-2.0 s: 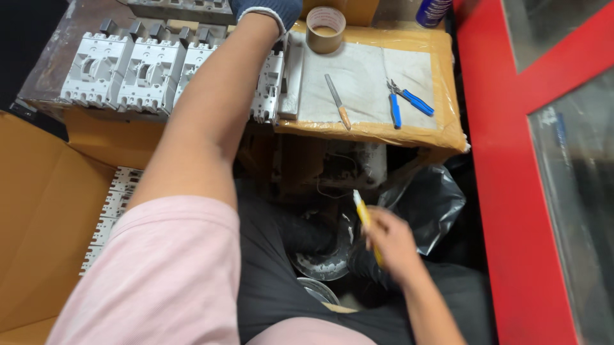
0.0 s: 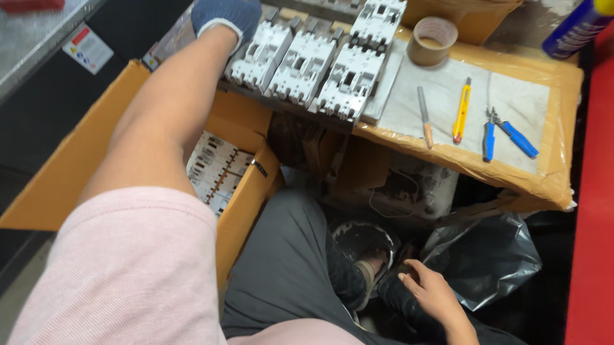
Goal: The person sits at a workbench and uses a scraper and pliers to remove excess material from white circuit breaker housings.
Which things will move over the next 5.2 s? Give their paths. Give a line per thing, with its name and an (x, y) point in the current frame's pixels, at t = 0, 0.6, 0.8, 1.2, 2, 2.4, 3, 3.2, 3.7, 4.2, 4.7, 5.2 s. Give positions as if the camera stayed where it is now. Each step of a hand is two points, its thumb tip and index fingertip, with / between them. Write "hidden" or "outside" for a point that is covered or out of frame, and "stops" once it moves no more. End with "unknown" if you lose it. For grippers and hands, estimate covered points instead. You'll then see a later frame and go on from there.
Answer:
left hand: outside/(242, 2) outside outside outside outside outside outside outside (259, 0)/outside outside outside outside
right hand: (400, 276)/(407, 262) (375, 277)/(378, 264) (379, 271)/(382, 256) (367, 278)/(372, 267) (369, 276)/(373, 263) stops

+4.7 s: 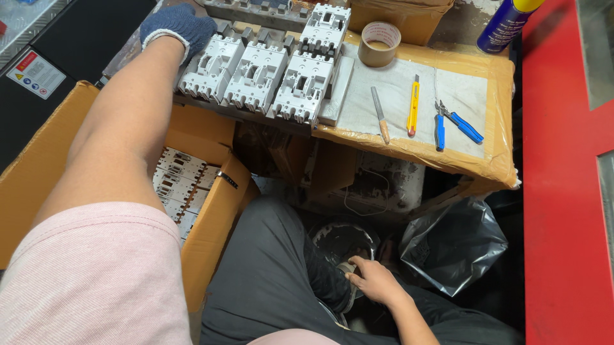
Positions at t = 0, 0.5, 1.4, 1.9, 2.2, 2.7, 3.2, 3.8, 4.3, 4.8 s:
right hand: (346, 275)/(351, 263) (349, 275)/(352, 261) (350, 270)/(355, 254) (353, 271)/(358, 254) (355, 271)/(361, 256) (355, 271)/(360, 258) stops

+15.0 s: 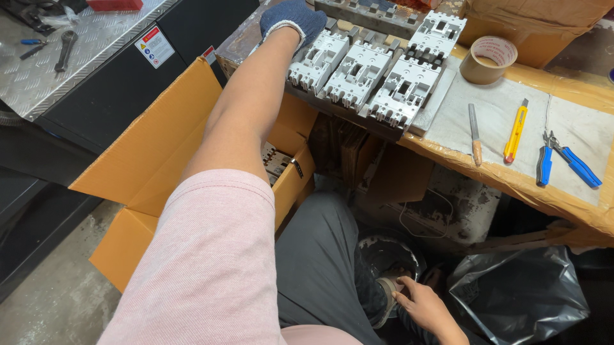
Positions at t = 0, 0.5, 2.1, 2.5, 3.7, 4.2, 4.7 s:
right hand: (394, 293)/(398, 282) (394, 293)/(399, 283) (447, 284)/(444, 270) outside outside unknown

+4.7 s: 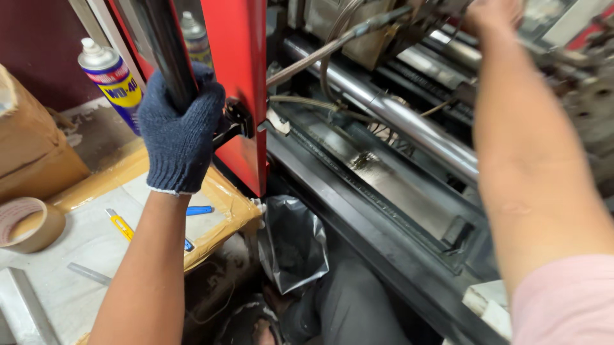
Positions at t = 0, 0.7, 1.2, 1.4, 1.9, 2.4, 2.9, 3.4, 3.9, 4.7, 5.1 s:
blue-handled cutting pliers: (195, 215) (195, 215) (195, 215) (195, 215) (195, 215) (177, 218) outside outside outside (271, 313) outside
red sliding machine door with window and black handle: (206, 67) (198, 75) (363, 137) (361, 173) (374, 256) stops
white circuit breaker housing with sprue: hidden (290, 284) (264, 336) (267, 338) outside outside outside outside outside outside outside
left hand: (216, 88)/(203, 78) (262, 172)/(253, 151) outside/(421, 320) outside outside outside outside outside outside outside outside
right hand: outside (306, 292)/(308, 287) outside (282, 344)/(282, 338) outside/(209, 337) (166, 249)/(168, 225) outside outside outside (272, 339)/(267, 329) outside

